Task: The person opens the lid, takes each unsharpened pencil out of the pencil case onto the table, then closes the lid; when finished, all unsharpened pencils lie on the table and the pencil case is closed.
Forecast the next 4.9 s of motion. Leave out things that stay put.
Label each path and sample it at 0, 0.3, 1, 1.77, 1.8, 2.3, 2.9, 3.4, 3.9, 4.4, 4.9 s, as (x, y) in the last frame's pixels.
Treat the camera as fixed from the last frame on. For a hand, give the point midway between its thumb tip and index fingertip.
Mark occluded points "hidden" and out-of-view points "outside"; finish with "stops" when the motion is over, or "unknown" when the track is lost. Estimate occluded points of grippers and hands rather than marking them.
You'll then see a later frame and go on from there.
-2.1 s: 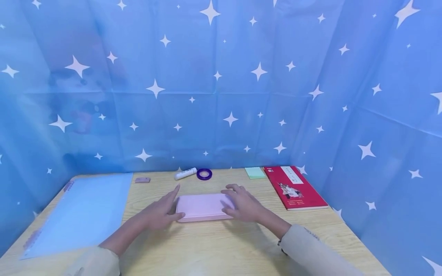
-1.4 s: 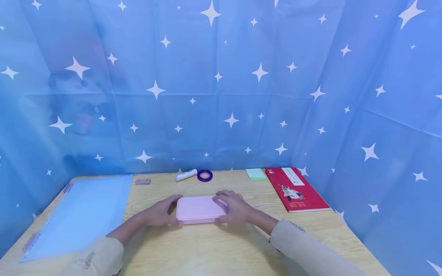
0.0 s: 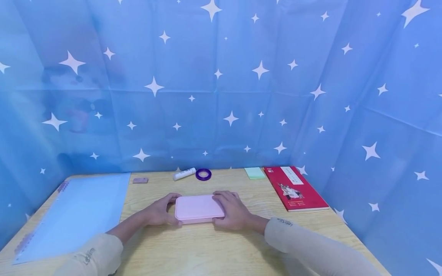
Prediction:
pink pencil case: (202, 209) (201, 208) (201, 208) (205, 207) (205, 206) (206, 200) (206, 197) stops
right hand: (217, 209) (217, 208) (217, 208) (219, 200) (220, 199) (226, 183) (232, 191) (235, 191) (235, 194) (232, 196) (231, 197)

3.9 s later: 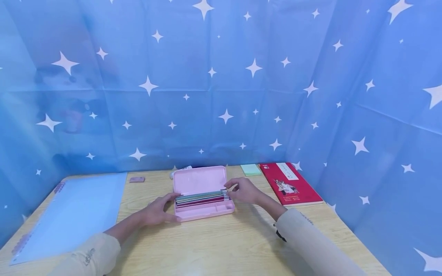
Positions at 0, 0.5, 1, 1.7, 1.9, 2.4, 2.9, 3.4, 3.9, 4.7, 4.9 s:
green striped pencil: hidden (202, 194) (202, 195) (201, 195) (202, 194) (210, 194) (216, 212) (215, 220) (214, 219) (210, 220) (210, 220)
right hand: (231, 191) (228, 193) (227, 194) (228, 192) (228, 189) (237, 187) (243, 202) (245, 215) (245, 213) (241, 217) (241, 217)

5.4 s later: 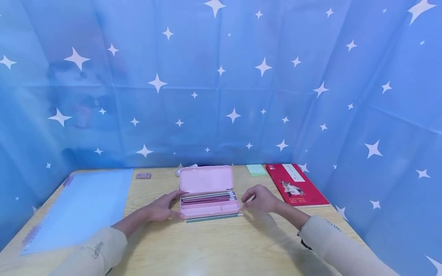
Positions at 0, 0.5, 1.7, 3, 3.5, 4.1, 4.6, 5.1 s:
red striped pencil: hidden (207, 202) (208, 201) (220, 201) (218, 216) (221, 221) stops
right hand: (247, 204) (239, 196) (234, 201) (244, 199) (247, 213) (247, 220) stops

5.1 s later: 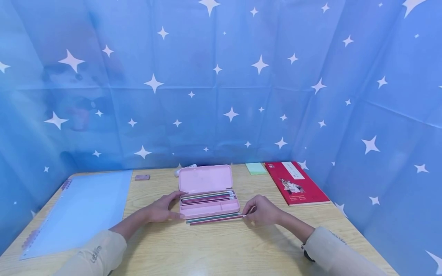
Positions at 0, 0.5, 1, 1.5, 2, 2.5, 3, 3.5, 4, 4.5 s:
teal striped pencil: hidden hidden hidden hidden hidden (206, 200) (208, 200) (209, 198) (212, 205) (217, 222)
right hand: (249, 218) (248, 218) (249, 217) (249, 208) (237, 196) (231, 196) (231, 196) (235, 195) (241, 205) (246, 219)

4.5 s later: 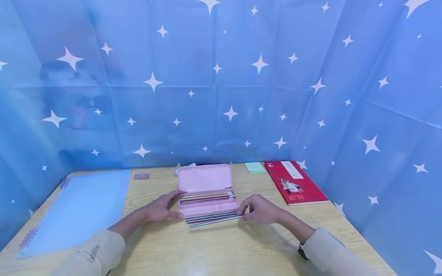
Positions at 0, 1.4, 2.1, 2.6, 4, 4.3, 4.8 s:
yellow striped pencil: (205, 196) (205, 196) (205, 196) (205, 197) (209, 201) (213, 210) (215, 222)
right hand: (245, 218) (240, 209) (227, 196) (227, 197) (234, 202) (239, 210) (241, 221)

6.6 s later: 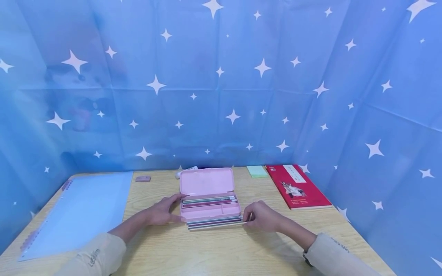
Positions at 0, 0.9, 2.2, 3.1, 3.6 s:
right hand: (249, 225) (251, 223) (233, 202) (229, 201) (230, 197)

